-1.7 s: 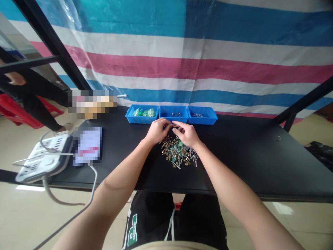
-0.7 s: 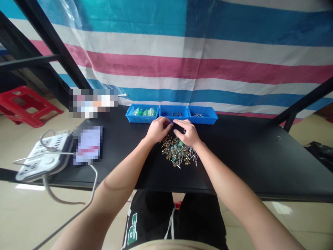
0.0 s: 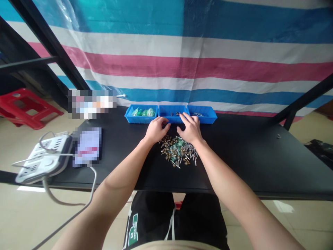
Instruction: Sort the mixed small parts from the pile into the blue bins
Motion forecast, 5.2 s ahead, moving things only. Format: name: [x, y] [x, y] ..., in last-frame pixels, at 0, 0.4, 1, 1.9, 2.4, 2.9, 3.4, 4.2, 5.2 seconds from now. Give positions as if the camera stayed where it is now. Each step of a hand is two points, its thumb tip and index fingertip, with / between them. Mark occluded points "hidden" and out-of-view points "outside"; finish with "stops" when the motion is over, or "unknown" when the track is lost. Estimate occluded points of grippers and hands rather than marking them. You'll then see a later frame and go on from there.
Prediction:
small metal screw: hidden hidden hidden hidden [173, 127] [175, 126] [175, 125] [170, 123] [171, 120]
left hand: [170, 124]/[168, 123] [169, 125]/[168, 124] [169, 125]/[169, 124] [169, 126]/[169, 126] [171, 129]/[175, 125] [175, 128]/[177, 125] [175, 127]/[177, 126] [171, 126]/[171, 125] [169, 123]/[170, 119]
right hand: [178, 127]/[180, 114] [178, 129]/[179, 114] [178, 127]/[178, 116] [171, 136]/[170, 138] [174, 128]/[174, 131] [176, 124]/[175, 130] [175, 123]/[174, 130] [171, 130]/[167, 122] [174, 129]/[171, 119]

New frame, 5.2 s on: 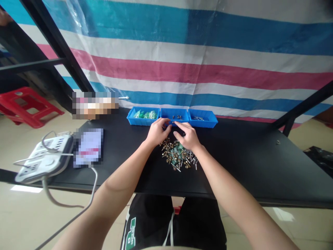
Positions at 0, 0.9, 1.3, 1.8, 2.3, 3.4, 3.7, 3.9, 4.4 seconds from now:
small metal screw: hidden hidden hidden hidden hidden [174, 130] [175, 130] [175, 129] [161, 110]
left hand: [171, 126]/[171, 122] [167, 125]/[168, 121] [167, 126]/[168, 123] [168, 126]/[169, 124] [168, 127]/[169, 124] [172, 130]/[175, 127] [173, 132]/[177, 129] [175, 132]/[176, 129] [161, 110]/[161, 111]
right hand: [175, 132]/[173, 122] [179, 130]/[184, 115] [179, 129]/[184, 116] [173, 139]/[173, 136] [175, 141]/[174, 143] [176, 132]/[176, 135] [177, 131]/[176, 133] [177, 130]/[175, 132] [173, 134]/[173, 140]

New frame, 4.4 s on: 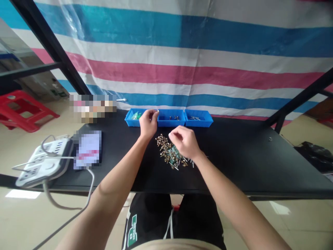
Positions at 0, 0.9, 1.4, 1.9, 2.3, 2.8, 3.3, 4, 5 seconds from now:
small metal screw: [158, 111] [206, 95] [207, 91] [201, 90] [174, 114] [170, 127] [173, 127] [173, 126] hidden
left hand: [158, 111]/[158, 112] [204, 96]/[202, 99] [205, 92]/[204, 95] [199, 89]/[197, 92] [172, 112]/[171, 116] [171, 119]/[168, 126] [174, 123]/[168, 125] [175, 126]/[169, 122] [170, 126]/[169, 128]
right hand: [170, 134]/[171, 139] [141, 169]/[127, 183] [131, 176]/[121, 194] [139, 164]/[142, 173] [179, 125]/[177, 118] [174, 132]/[171, 129] [175, 133]/[172, 127] [175, 132]/[171, 125] [181, 129]/[181, 118]

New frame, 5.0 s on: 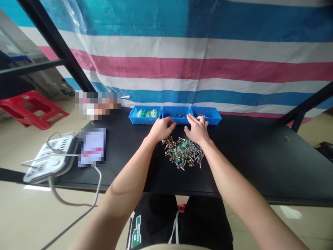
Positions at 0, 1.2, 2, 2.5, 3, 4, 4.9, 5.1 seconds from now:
left hand: [175, 124]/[174, 125] [172, 137]/[174, 136] [171, 134]/[175, 135] [178, 133]/[178, 134] [178, 128]/[176, 132] [176, 126]/[176, 130] [170, 130]/[171, 129] [170, 131]/[171, 131]
right hand: [186, 127]/[187, 115] [174, 138]/[175, 133] [176, 140]/[177, 143] [180, 128]/[178, 131] [180, 127]/[176, 123] [180, 130]/[175, 123] [182, 129]/[184, 116] [183, 128]/[186, 116]

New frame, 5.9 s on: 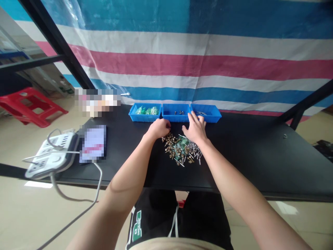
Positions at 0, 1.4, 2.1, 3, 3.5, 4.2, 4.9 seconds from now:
left hand: [169, 129]/[171, 128] [176, 117]/[174, 116] [178, 121]/[174, 115] [167, 116]/[168, 113] [171, 118]/[172, 118] [173, 127]/[176, 126] [177, 127]/[183, 118]
right hand: [184, 126]/[188, 114] [175, 130]/[173, 116] [176, 130]/[173, 116] [174, 129]/[179, 111] [176, 129]/[178, 124] [176, 134]/[174, 136] [179, 124]/[181, 119]

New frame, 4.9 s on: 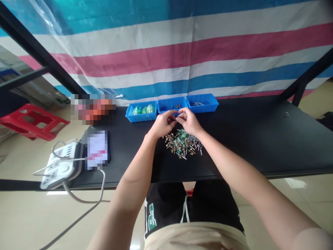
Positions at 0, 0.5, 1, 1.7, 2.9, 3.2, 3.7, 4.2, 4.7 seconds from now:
left hand: [175, 122]/[179, 112] [176, 118]/[175, 117] [173, 115]/[171, 114] [170, 115]/[170, 111] [170, 121]/[170, 120] [170, 123]/[168, 124] [170, 125]/[169, 125] [168, 127]/[172, 125] [169, 127]/[173, 125]
right hand: [176, 118]/[177, 113] [175, 117]/[176, 114] [175, 118]/[171, 112] [177, 120]/[178, 104] [178, 119]/[179, 111] [173, 127]/[175, 127] [171, 130]/[174, 130] [173, 128]/[172, 129] [173, 128]/[174, 128]

